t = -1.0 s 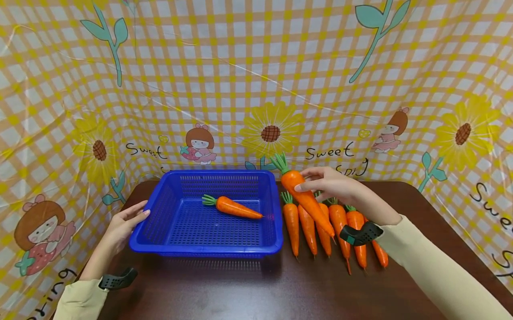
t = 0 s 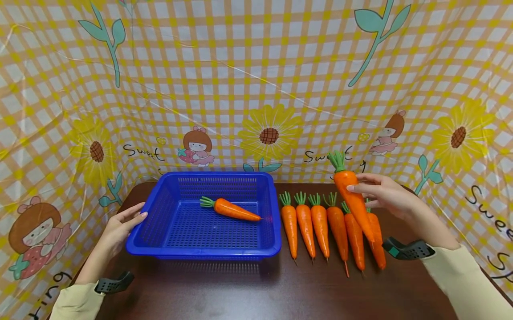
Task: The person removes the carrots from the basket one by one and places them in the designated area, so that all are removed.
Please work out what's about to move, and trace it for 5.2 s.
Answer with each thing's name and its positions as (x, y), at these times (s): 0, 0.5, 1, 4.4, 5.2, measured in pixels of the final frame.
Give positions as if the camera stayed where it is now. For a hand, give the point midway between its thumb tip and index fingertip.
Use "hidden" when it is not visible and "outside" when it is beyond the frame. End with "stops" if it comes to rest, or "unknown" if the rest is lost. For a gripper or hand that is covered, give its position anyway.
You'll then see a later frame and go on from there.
large orange carrot with green top: (354, 199) (367, 209) (379, 217) (390, 243) (382, 240)
right hand: (363, 181) (377, 192) (392, 201) (408, 226) (398, 215)

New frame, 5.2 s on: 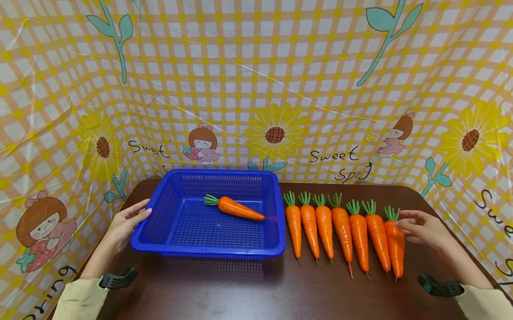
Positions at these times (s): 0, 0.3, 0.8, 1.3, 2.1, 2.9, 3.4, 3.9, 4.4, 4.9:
right hand: (404, 218) (391, 213) (360, 207) (332, 199) (287, 190) (260, 190) (247, 190) (244, 191) (242, 197) (241, 201)

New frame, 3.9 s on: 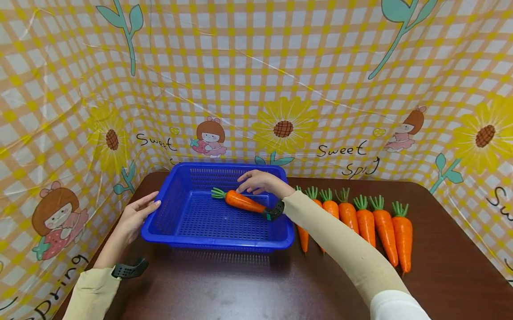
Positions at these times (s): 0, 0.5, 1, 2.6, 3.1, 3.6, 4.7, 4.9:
orange carrot with green top: (244, 203) (244, 203) (244, 203) hidden hidden (242, 204) (240, 191) (241, 188)

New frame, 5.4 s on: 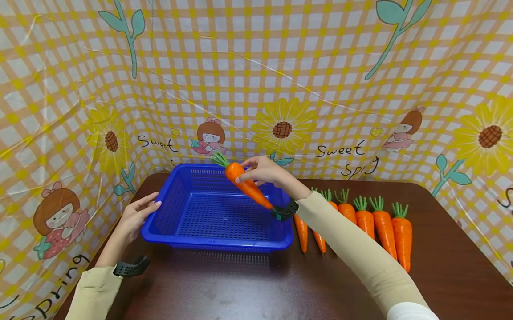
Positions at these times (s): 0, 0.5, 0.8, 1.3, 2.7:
orange carrot with green top: (247, 185) (263, 189) (274, 190) (296, 189) (360, 209)
right hand: (252, 174) (269, 178) (280, 177) (303, 173) (369, 192)

